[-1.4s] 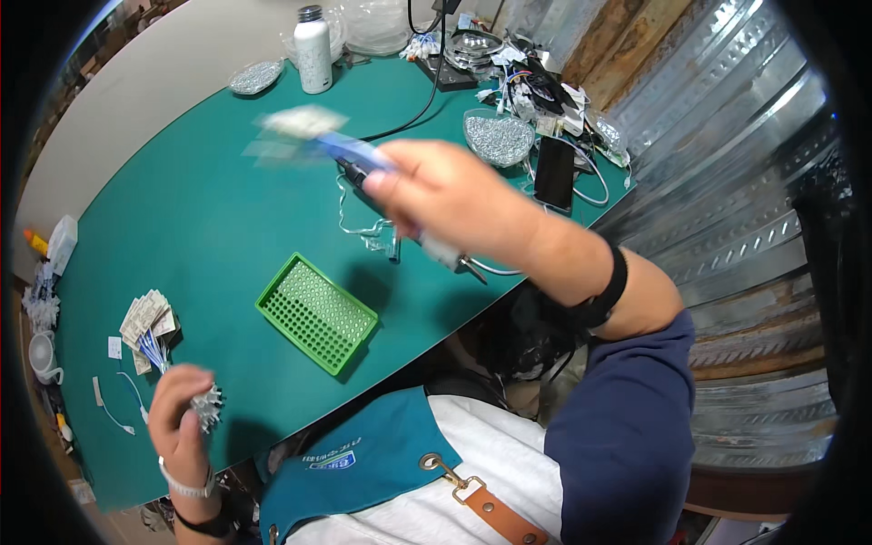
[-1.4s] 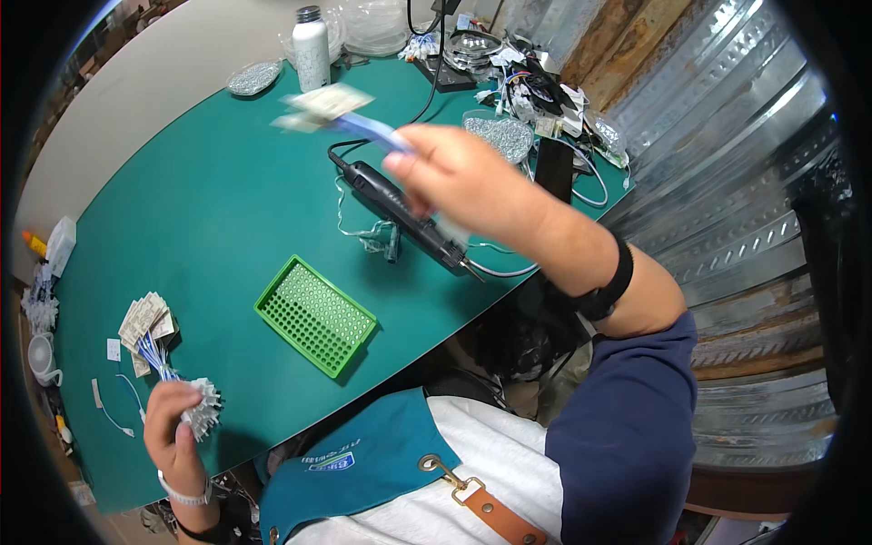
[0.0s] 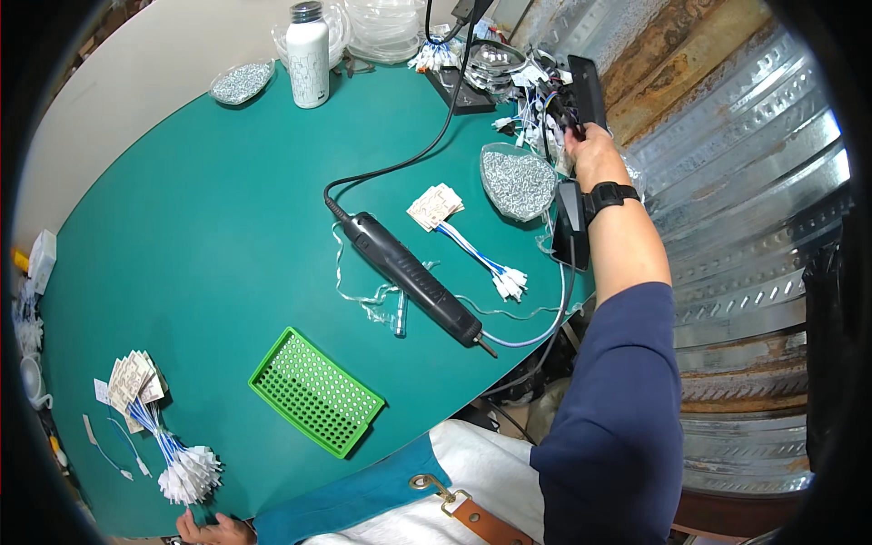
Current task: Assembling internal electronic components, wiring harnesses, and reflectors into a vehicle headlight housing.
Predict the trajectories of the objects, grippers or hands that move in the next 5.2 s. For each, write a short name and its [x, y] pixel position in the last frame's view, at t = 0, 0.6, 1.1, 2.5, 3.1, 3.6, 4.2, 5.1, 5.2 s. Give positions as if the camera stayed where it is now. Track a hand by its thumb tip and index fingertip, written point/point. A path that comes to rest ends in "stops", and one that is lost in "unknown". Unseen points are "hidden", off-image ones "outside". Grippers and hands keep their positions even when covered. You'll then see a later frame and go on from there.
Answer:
flat black device with wires: [585, 95] [679, 116] [646, 159] [646, 172] stops
single wire with white connector: hidden hidden hidden [553, 100] [615, 69] hidden hidden hidden hidden
right hand: [585, 121]/[582, 121] [693, 144]/[688, 143] [662, 181]/[655, 183] [542, 106]/[560, 92] [595, 85]/[589, 98] [568, 160]/[578, 155] [580, 128]/[580, 127] [536, 119]/[554, 120] [538, 127]/[555, 123]

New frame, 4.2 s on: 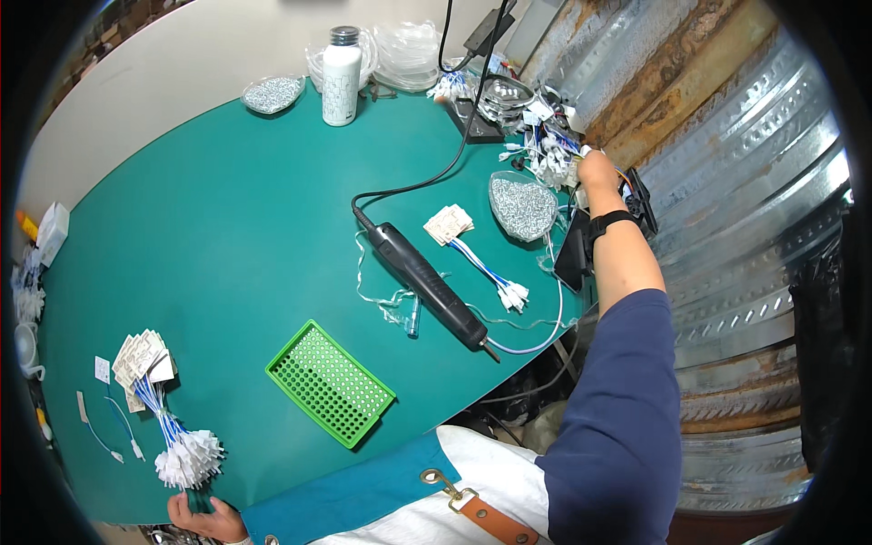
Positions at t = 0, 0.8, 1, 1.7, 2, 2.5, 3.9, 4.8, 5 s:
small bundle of LED boards with blue-white wires: [471, 256] [471, 256] [471, 256] [471, 256] [471, 256] [471, 256] [471, 256] [486, 238] [501, 226]
right hand: [580, 159]/[580, 158] [540, 150]/[556, 151] [542, 158]/[557, 154] [567, 142]/[567, 135] [580, 128]/[575, 126] [563, 161]/[562, 154] [545, 162]/[566, 147] [491, 250]/[500, 245] [509, 236]/[521, 230]

